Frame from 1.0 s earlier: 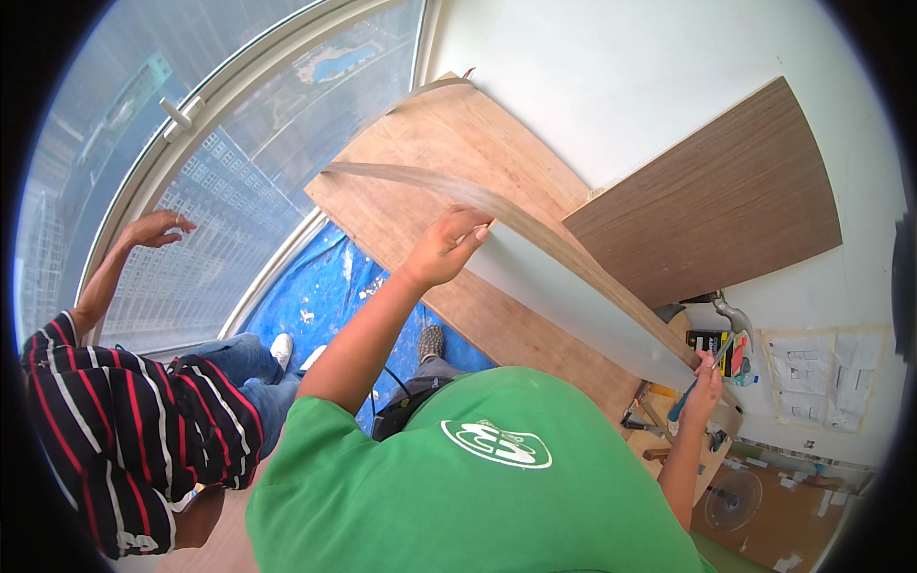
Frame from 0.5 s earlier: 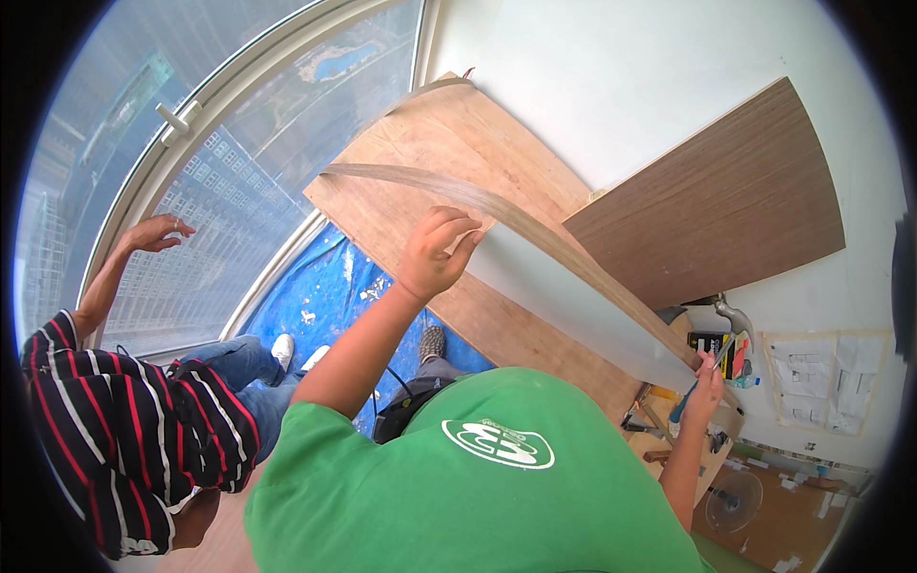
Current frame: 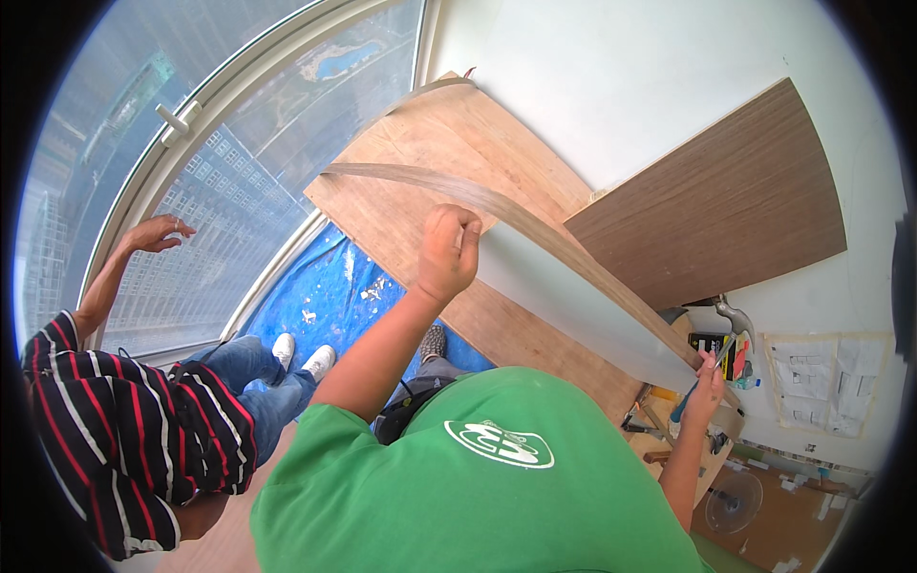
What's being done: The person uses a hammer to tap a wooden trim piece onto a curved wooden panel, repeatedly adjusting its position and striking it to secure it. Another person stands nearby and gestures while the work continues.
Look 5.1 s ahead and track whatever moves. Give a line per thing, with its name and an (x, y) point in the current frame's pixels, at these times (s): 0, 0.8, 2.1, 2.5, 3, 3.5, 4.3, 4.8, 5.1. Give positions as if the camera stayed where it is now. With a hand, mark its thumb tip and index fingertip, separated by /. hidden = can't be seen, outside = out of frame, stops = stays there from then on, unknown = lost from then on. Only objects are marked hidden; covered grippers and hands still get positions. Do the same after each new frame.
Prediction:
white panel with wooden edge trim: (566, 286) (568, 295) (645, 351) (635, 351) (652, 358) (652, 365) (641, 354) (647, 360) (646, 367)
claw hammer: (716, 358) (716, 362) (765, 466) (670, 470) (646, 452) stops
left hand: (478, 222)/(475, 225) (482, 226)/(482, 228) (608, 323)/(612, 296) (609, 328)/(617, 306) (648, 350)/(651, 322) (655, 355)/(665, 328) (660, 364)/(658, 338) (662, 372)/(664, 346) (657, 373)/(657, 349)
right hand: (711, 359)/(701, 353) (710, 360)/(700, 354) (689, 423)/(678, 425) (621, 445)/(615, 448) (605, 440)/(601, 442) (612, 434)/(608, 439) (634, 393)/(631, 396) (642, 390)/(661, 387) (645, 383)/(654, 374)

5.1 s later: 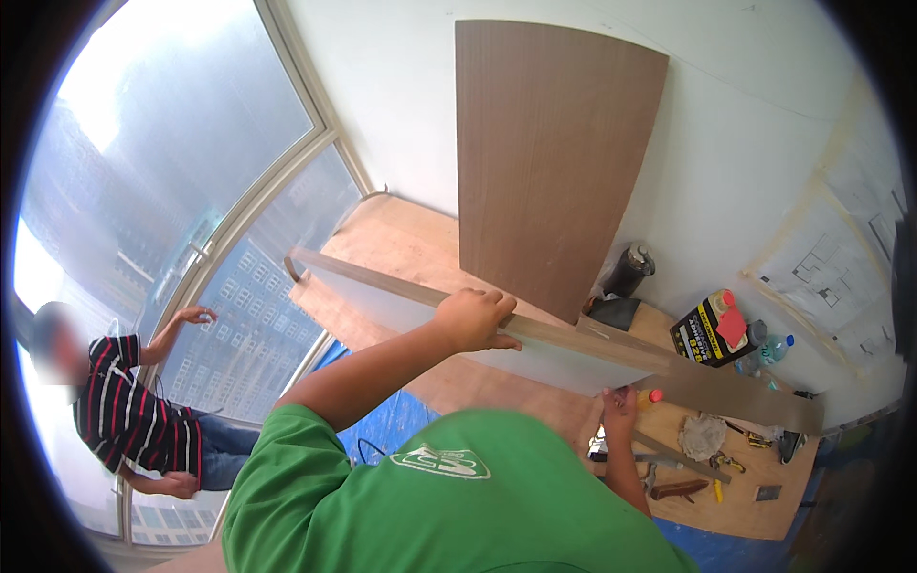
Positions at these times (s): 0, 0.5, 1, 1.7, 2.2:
white panel with wooden edge trim: (487, 341) (512, 317) (533, 164) (471, 111) hidden
left hand: (514, 348)/(496, 320) (502, 304)/(472, 274) outside unknown
right hand: (602, 392)/(618, 380) (573, 422)/(581, 416) (557, 311)/(568, 264) (820, 167)/(796, 135) (771, 204)/(785, 160)

